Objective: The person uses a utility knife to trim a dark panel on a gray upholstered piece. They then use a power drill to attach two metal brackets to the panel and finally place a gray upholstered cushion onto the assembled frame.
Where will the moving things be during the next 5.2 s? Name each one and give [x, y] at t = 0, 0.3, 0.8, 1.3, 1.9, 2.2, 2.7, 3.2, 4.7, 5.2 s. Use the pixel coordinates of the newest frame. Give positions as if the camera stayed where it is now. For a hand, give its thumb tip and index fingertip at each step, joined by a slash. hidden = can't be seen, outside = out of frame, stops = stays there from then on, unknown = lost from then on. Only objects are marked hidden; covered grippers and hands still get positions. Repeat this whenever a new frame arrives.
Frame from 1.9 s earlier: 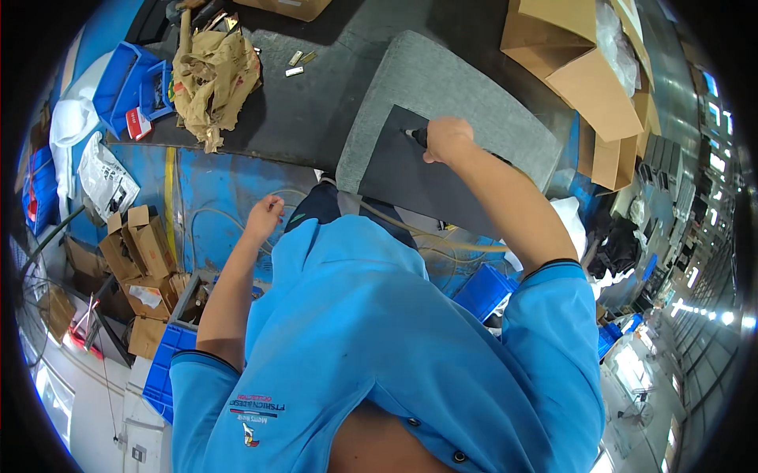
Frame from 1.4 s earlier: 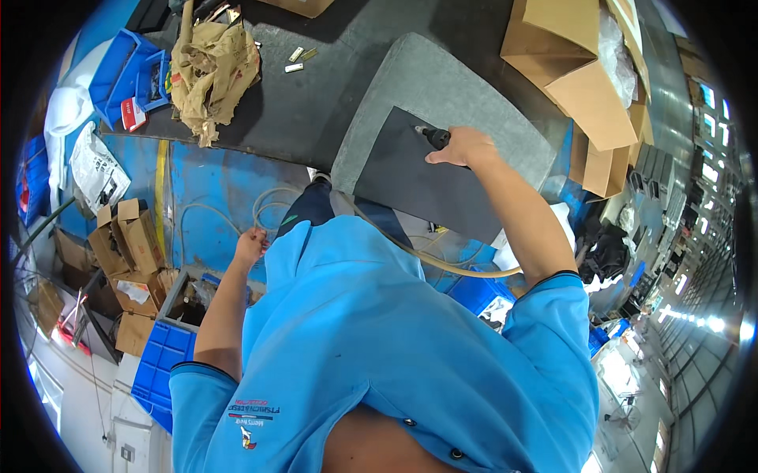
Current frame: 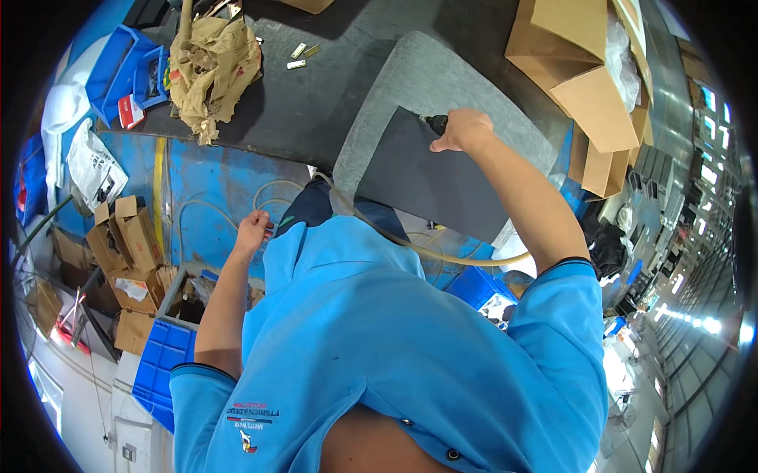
black pneumatic screwdriver: [439, 124] [432, 121] [479, 177] [528, 208] [528, 194] [531, 208] [527, 202] [526, 214] [537, 215] [540, 219]
left hand: [266, 213]/[269, 218] [262, 225]/[263, 232] [271, 214]/[273, 220] [321, 214]/[319, 218] [348, 236]/[346, 240] [353, 240]/[352, 242] [356, 233]/[352, 234] [354, 243]/[354, 248] [371, 239]/[367, 241] [374, 247]/[372, 251]
right hand: [437, 149]/[456, 136] [435, 146]/[454, 133] [470, 195]/[492, 182] [519, 218]/[529, 213] [524, 211]/[533, 204] [526, 221]/[536, 212] [522, 217]/[533, 211] [520, 229]/[531, 220] [533, 232]/[540, 221] [536, 234]/[544, 226]

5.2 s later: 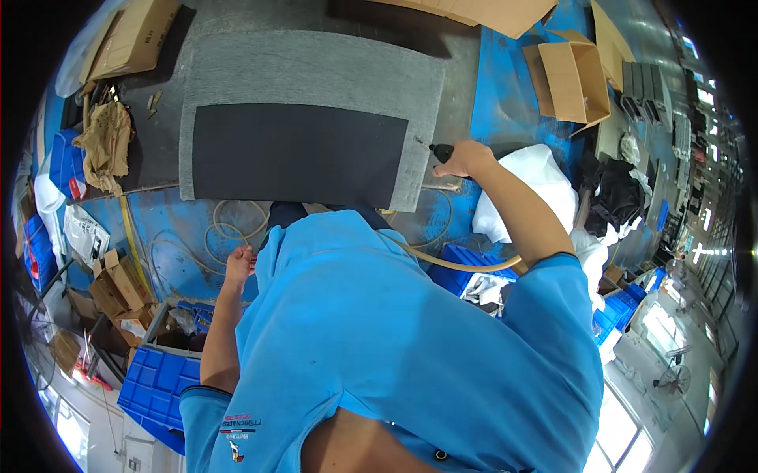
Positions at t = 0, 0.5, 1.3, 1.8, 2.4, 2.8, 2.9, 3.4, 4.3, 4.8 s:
black pneumatic screwdriver: [444, 153] [441, 186] [426, 183] [429, 186] [458, 149] [356, 91] [321, 116] [306, 141] [297, 158] [297, 158]
left hand: [249, 246]/[254, 251] [239, 234]/[243, 238] [235, 233]/[238, 239] [239, 231]/[243, 236] [245, 253]/[248, 255] [232, 264]/[237, 266] [226, 270]/[231, 271] [189, 309]/[194, 312] [101, 116]/[104, 117] [121, 96]/[114, 97]
right hand: [441, 175]/[460, 162] [433, 205]/[454, 191] [424, 205]/[443, 194] [424, 208]/[442, 192] [451, 157]/[464, 144] [361, 111]/[372, 87] [331, 132]/[342, 108] [317, 158]/[331, 139] [262, 216]/[280, 202] [209, 290]/[224, 290]

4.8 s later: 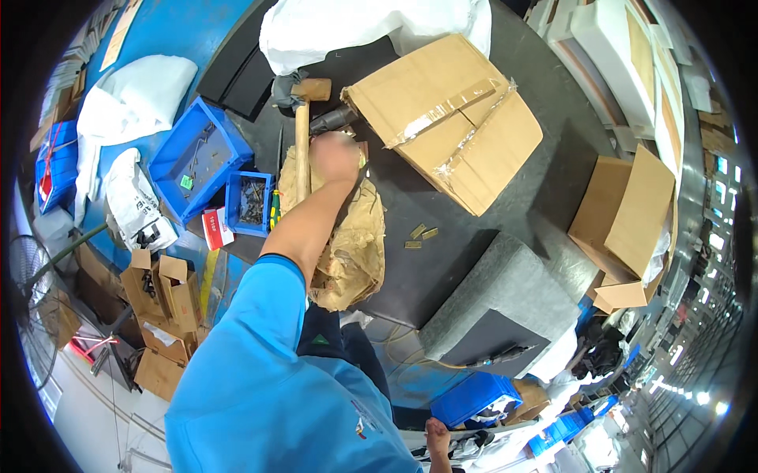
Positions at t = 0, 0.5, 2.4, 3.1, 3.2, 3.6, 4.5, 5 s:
brass metal bracket: hidden hidden [414, 290] [499, 321] stops
brass metal bracket: hidden hidden [458, 336] [542, 364] [538, 346] stops
left hand: [343, 149]/[325, 135] [333, 151]/[320, 136] [410, 250]/[433, 245] [484, 318]/[475, 303] [483, 312]/[471, 299] [451, 247]/[437, 259] [348, 109]/[346, 104] [367, 250]/[370, 246]
right hand: [428, 422]/[431, 419] [422, 410]/[421, 407] [446, 301]/[431, 302] [524, 345]/[525, 346] [525, 340]/[525, 340] [516, 359]/[515, 358] [449, 412]/[444, 415] [429, 370]/[441, 359]

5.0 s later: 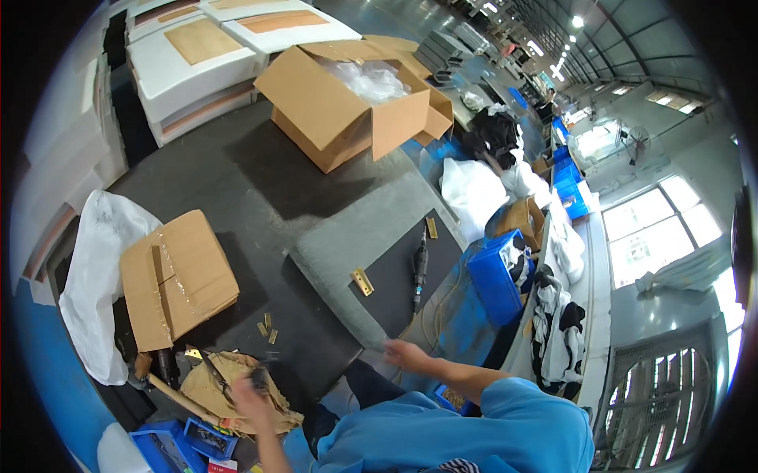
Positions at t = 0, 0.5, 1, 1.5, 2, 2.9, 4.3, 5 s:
small black metal piece: [258, 381] [439, 258] [444, 229] stops
handful of screws: hidden hidden hidden hidden [180, 419] [181, 414] [177, 419] [166, 431]
left hand: [247, 381]/[249, 376] [320, 367]/[318, 367] [323, 406]/[322, 409] [250, 447]/[257, 446] [190, 442]/[188, 442] [184, 415]/[177, 416] [170, 419]/[171, 414] [156, 433]/[156, 423]
right hand: [384, 362]/[382, 345] [434, 263]/[431, 267] [434, 275]/[435, 273] [442, 322]/[447, 328] [456, 319]/[460, 318] [456, 347]/[453, 343] [445, 323]/[451, 320] [431, 326]/[436, 325]

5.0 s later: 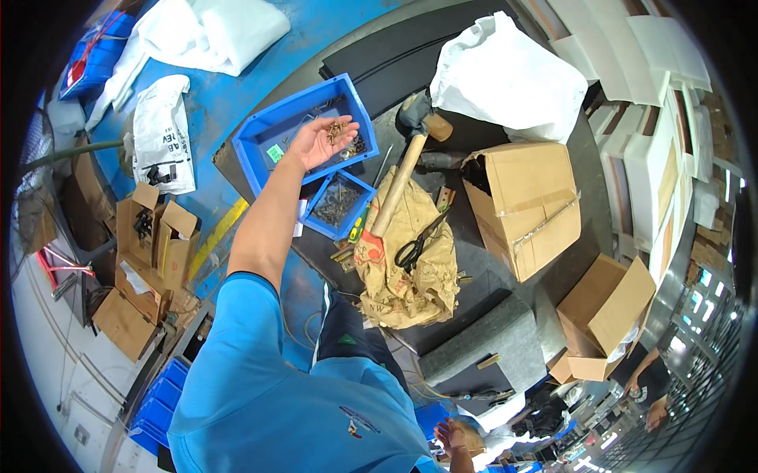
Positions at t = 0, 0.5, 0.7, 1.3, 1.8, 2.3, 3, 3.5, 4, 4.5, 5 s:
black pneumatic screwdriver: [488, 395] [488, 395] [488, 395] [488, 395] [488, 395] [488, 395] [488, 395] [481, 386] [478, 437] [491, 443] [505, 435]
brass metal bracket: [487, 362] [487, 362] [487, 362] [488, 360] [479, 377] [494, 412] [486, 410] [470, 415] [474, 405] [483, 407] [491, 404]
handful of screws: [336, 132] [310, 138] [316, 146] [399, 379] hidden hidden hidden hidden hidden hidden hidden
left hand: [333, 115]/[348, 118] [322, 121]/[331, 116] [320, 134]/[334, 125] [410, 375]/[413, 375] [462, 404]/[461, 398] [489, 396]/[491, 390] [471, 398]/[464, 400] [451, 406]/[449, 404] [458, 395]/[456, 392] [470, 397]/[466, 394] [478, 395]/[473, 393]
right hand: [450, 419]/[445, 419] [435, 417]/[430, 415] [429, 415]/[425, 414] [469, 358]/[472, 360] [466, 369]/[466, 366] [476, 399]/[481, 390] [472, 401]/[471, 392] [481, 379]/[475, 379] [469, 435]/[472, 420] [476, 442]/[482, 425] [490, 438]/[497, 419]

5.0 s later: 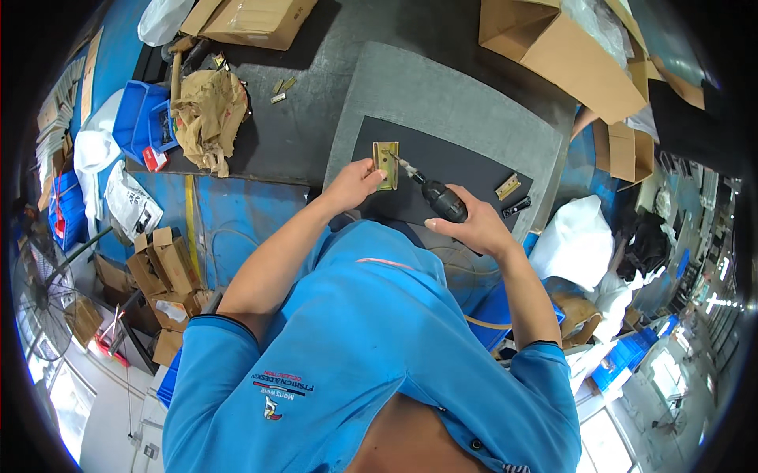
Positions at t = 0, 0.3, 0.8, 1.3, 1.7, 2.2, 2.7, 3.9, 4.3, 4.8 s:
black pneumatic screwdriver: [445, 201] [444, 198] [439, 198] [426, 165] [408, 132] [394, 121] [388, 121] hidden [386, 119] [429, 165]
brass metal bracket: [385, 166] [389, 163] [393, 164] [394, 157] [395, 137] [392, 134] [386, 134] [388, 133] [386, 133] [381, 130]
left hand: [383, 175]/[383, 178] [387, 172]/[389, 176] [389, 171]/[389, 173] [391, 163]/[386, 167] [394, 141]/[390, 147] [386, 135]/[378, 137] [383, 136]/[369, 140] [384, 137]/[372, 140] [378, 129]/[372, 138] [373, 145]/[379, 150]
right hand: [432, 226]/[444, 193] [432, 223]/[446, 192] [428, 222]/[447, 191] [427, 200]/[445, 157] [413, 161]/[431, 133] [408, 151]/[422, 137] [408, 148]/[420, 137] [405, 141]/[412, 128] [402, 152]/[416, 130] [428, 193]/[441, 165]

